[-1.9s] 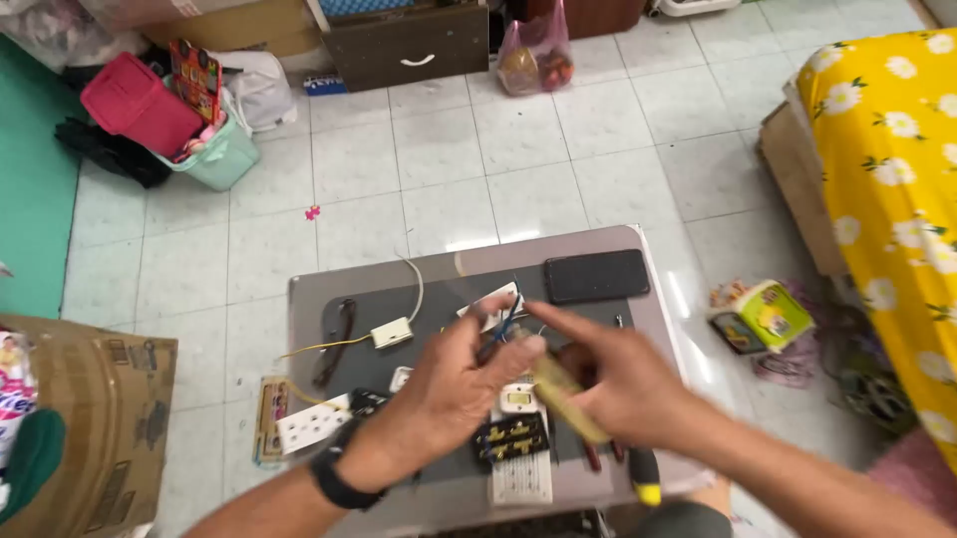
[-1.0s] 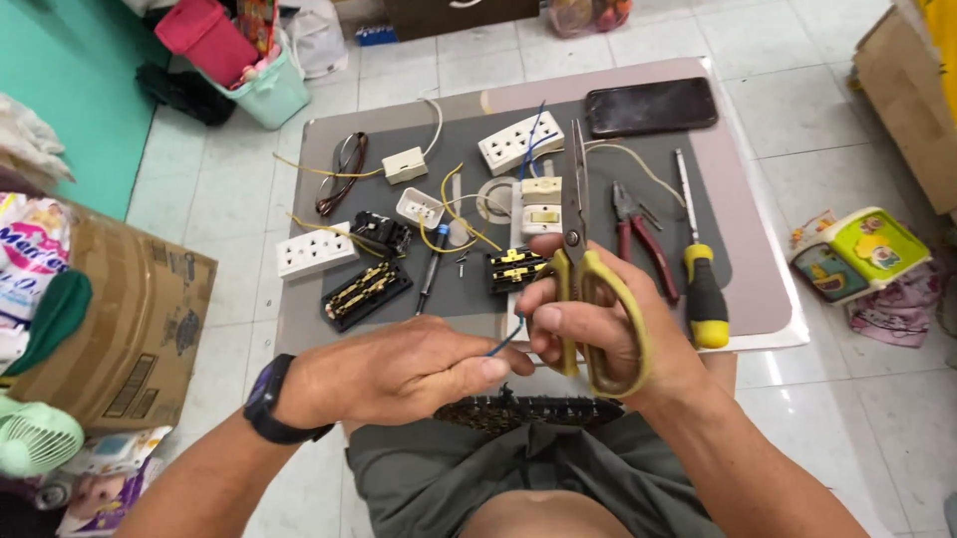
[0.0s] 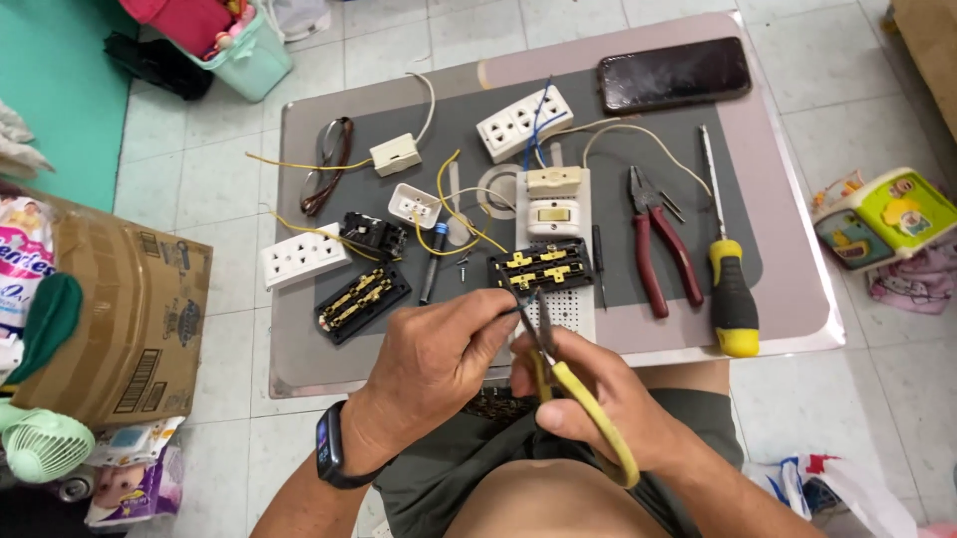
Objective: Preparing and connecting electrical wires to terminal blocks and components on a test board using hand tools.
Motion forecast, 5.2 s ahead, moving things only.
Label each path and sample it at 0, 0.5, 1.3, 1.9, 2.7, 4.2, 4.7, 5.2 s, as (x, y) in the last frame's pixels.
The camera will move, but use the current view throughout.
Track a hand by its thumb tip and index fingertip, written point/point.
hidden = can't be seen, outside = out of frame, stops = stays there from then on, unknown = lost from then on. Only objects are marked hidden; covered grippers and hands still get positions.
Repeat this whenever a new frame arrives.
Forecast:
yellow-handled scissors: (561, 374) (558, 348) (533, 337) (516, 331) (488, 327) (477, 285) (484, 332) (581, 315)
short blue wire: (525, 318) (530, 310) (463, 377) (422, 419) (413, 406) (360, 401) (397, 381) (409, 422)
left hand: (510, 323)/(510, 307) (506, 314)/(510, 307) (492, 296)/(491, 346) (473, 294)/(476, 323) (449, 282)/(461, 296) (421, 284)/(439, 271) (411, 289)/(430, 270) (427, 297)/(449, 289)
right hand: (541, 414)/(515, 358) (534, 395)/(517, 332) (508, 356)/(516, 310) (491, 349)/(489, 314) (471, 336)/(463, 316) (484, 255)/(449, 268) (458, 345)/(444, 313) (562, 337)/(588, 283)

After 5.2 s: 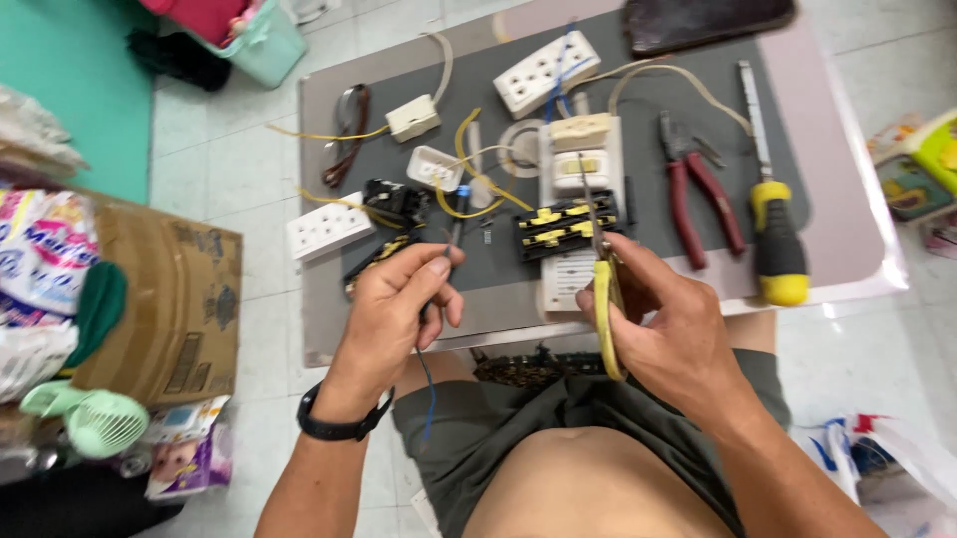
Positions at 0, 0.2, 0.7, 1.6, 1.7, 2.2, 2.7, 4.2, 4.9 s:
yellow-handled scissors: (601, 272) (618, 316) (594, 378) (546, 329) (543, 327) (542, 296) (550, 313) (519, 320) (502, 286)
short blue wire: (429, 392) (467, 386) (585, 332) (527, 285) (521, 280) (471, 339) (421, 397) hidden (497, 389)
left hand: (438, 264)/(460, 255) (482, 272)/(501, 264) (579, 338)/(581, 318) (520, 282)/(514, 299) (511, 294)/(513, 313) (492, 246)/(522, 238) (495, 274)/(500, 311) (463, 293)/(464, 290) (436, 268)/(461, 267)
right hand: (582, 297)/(607, 237) (588, 335)/(606, 269) (556, 419)/(567, 351) (518, 353)/(532, 299) (513, 337)/(525, 289) (516, 322)/(513, 282) (518, 312)/(528, 269) (499, 353)/(503, 295) (487, 297)/(467, 309)

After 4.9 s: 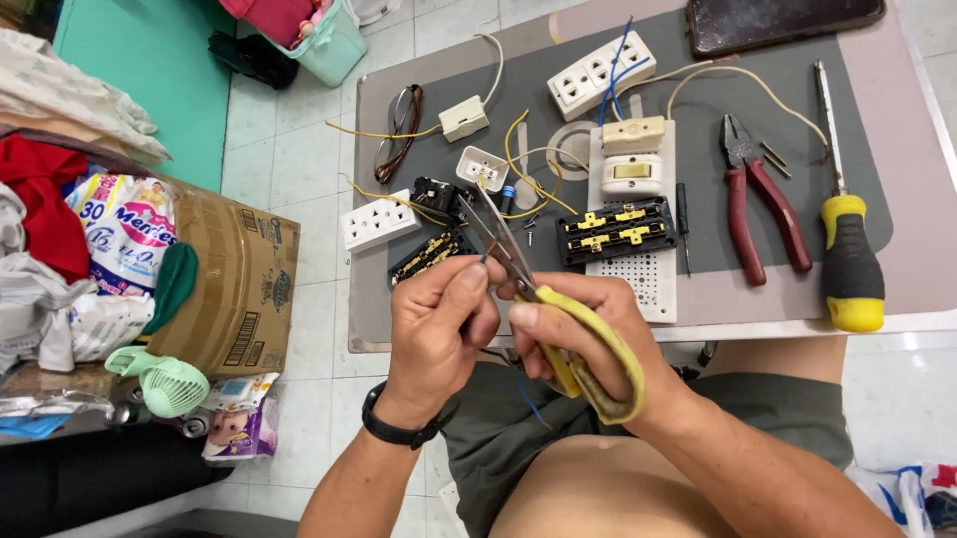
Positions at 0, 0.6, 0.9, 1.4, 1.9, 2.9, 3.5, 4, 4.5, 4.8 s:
yellow-handled scissors: (541, 296) (544, 221) (523, 248) (793, 5) (587, 15) (582, 47) stops
short blue wire: (528, 400) (472, 405) (418, 406) (394, 399) (361, 348) hidden (616, 302) (604, 313) (585, 335) (571, 348)
left hand: (474, 272)/(499, 272) (436, 310)/(457, 298) (354, 334)/(368, 318) (345, 335)/(356, 324) (360, 372)/(377, 365) (596, 332)/(600, 338) (629, 343)/(620, 350) (604, 349)/(583, 375) (593, 363)/(590, 360) (576, 378)/(566, 379)
right hand: (524, 307)/(503, 317) (541, 186)/(515, 194) (514, 210)/(483, 215) (824, 35)/outside (616, 3)/outside (854, 406)/(867, 328) (637, 322)/(617, 303) (632, 322)/(611, 303) (607, 351)/(583, 335) (591, 360)/(576, 349)

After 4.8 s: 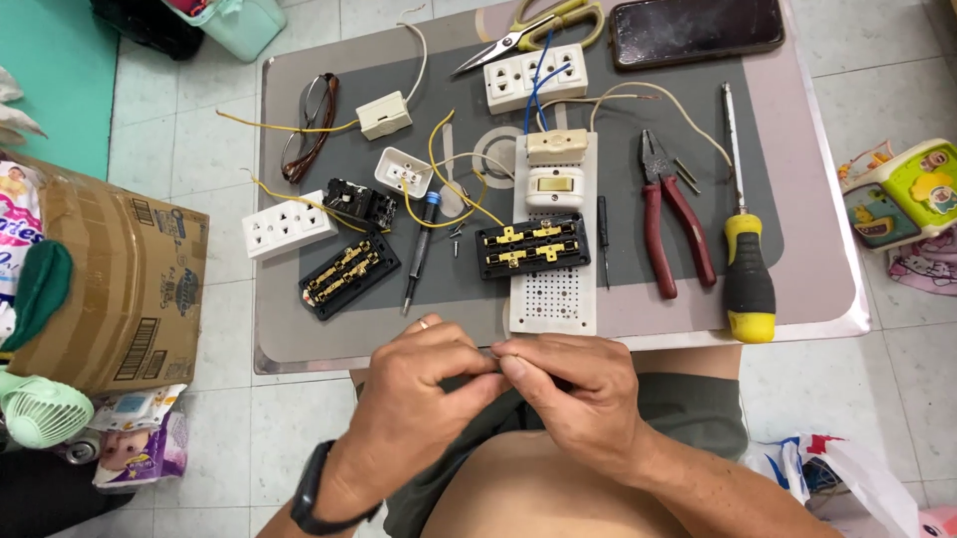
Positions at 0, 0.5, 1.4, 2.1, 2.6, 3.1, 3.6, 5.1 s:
short blue wire: (490, 353) (484, 349) hidden (486, 316) (502, 320) (448, 436) (490, 400) (490, 379)
black socket block with brass contacts: (532, 245) (532, 245) (522, 261) (524, 267) (517, 280) (531, 275) (555, 275) (559, 283)
left hand: (497, 381)/(487, 383) (476, 342)/(467, 367) (448, 294)/(437, 338) (491, 329)/(501, 312) (497, 326)/(514, 309) (503, 307)/(525, 305) (522, 300)/(523, 265) (525, 310)/(550, 291)
right hand: (509, 365)/(495, 354) (511, 334)/(491, 337) (542, 291)/(547, 231) (534, 325)/(548, 263) (514, 336)/(527, 280) (521, 317)/(560, 258) (531, 317)/(580, 248) (574, 336)/(582, 261)

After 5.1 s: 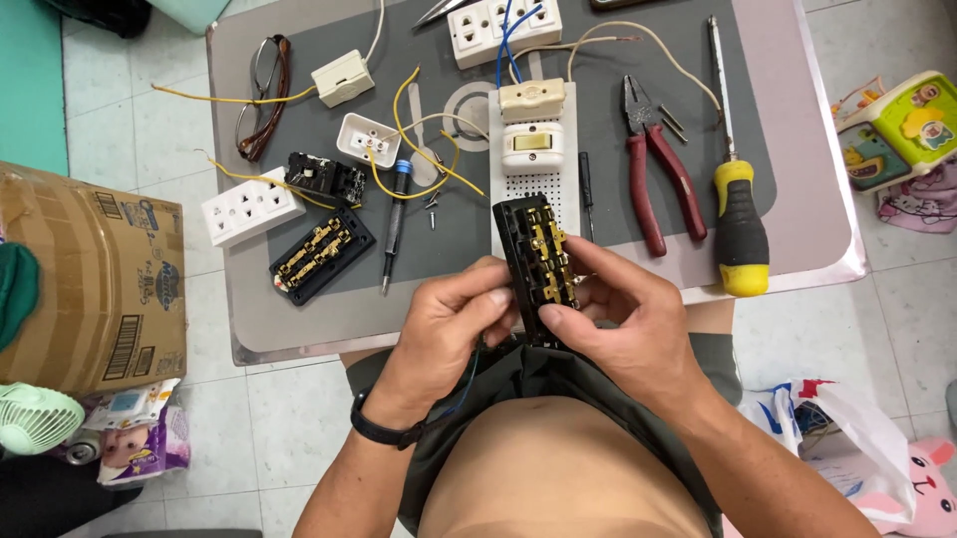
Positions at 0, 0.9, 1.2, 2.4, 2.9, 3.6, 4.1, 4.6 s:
short blue wire: (468, 377) hidden hidden (489, 298) (490, 296) (482, 292) hidden hidden
black socket block with brass contacts: (537, 269) (540, 267) (542, 260) (523, 247) (526, 251) (522, 254) (525, 260) (524, 269)
left hand: (502, 299)/(527, 278) (515, 299)/(529, 279) (514, 303)/(530, 282) (519, 285)/(519, 272) (519, 286)/(520, 277) (516, 271)/(516, 271) (512, 275)/(515, 263) (516, 283)/(515, 289)
right hand: (556, 323)/(561, 242) (558, 329)/(562, 248) (547, 328)/(567, 241) (541, 280)/(546, 272) (568, 279)/(561, 260) (556, 237)/(546, 257) (563, 236)/(556, 258) (550, 238)/(550, 251)

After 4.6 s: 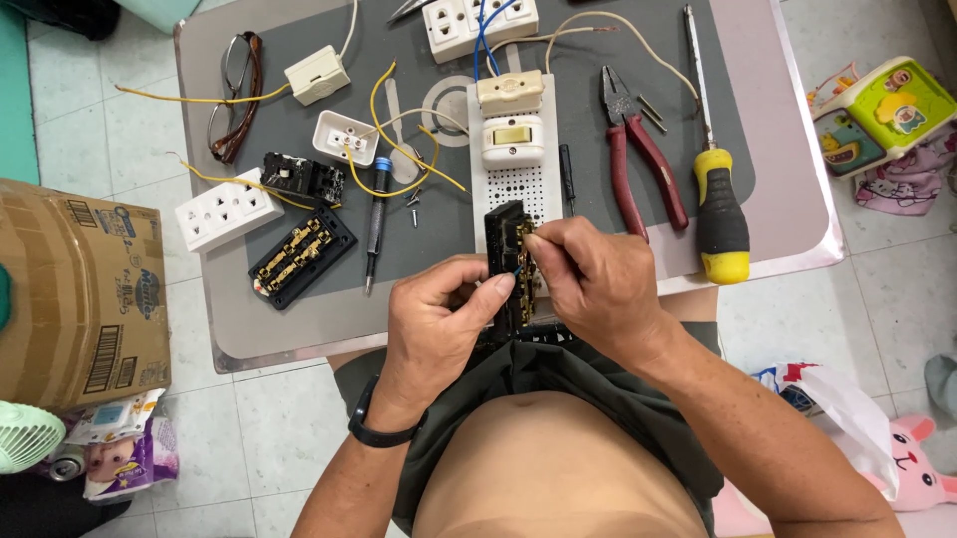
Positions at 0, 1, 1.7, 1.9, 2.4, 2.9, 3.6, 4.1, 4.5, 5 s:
short blue wire: hidden hidden (502, 300) (481, 305) (508, 338) (534, 370) (477, 347) (480, 363) (471, 364) (483, 356)
black socket block with brass contacts: (510, 265) (502, 251) (504, 292) (500, 295) (513, 285) (517, 270) (398, 294) (465, 268) (462, 266) (452, 258)
small black screwdriver: (567, 179) (567, 179) (567, 179) (567, 179) (567, 179) (567, 179) (567, 179) (567, 179) (567, 179) (558, 199)
left hand: (502, 278)/(501, 284) (518, 281)/(506, 319) (491, 304)/(481, 327) (468, 296)/(475, 304) (484, 298)/(503, 264) (491, 277)/(510, 248) (365, 299)/(392, 248) (440, 276)/(459, 239) (448, 268)/(467, 234) (427, 259)/(445, 219)
right hand: (535, 232)/(535, 245) (540, 260)/(530, 273) (525, 280)/(517, 289) (544, 282)/(526, 283) (532, 299)/(560, 191) (530, 286)/(553, 199) (645, 212)/(648, 174) (579, 189)/(574, 113) (577, 201)/(566, 156) (573, 203)/(562, 157)

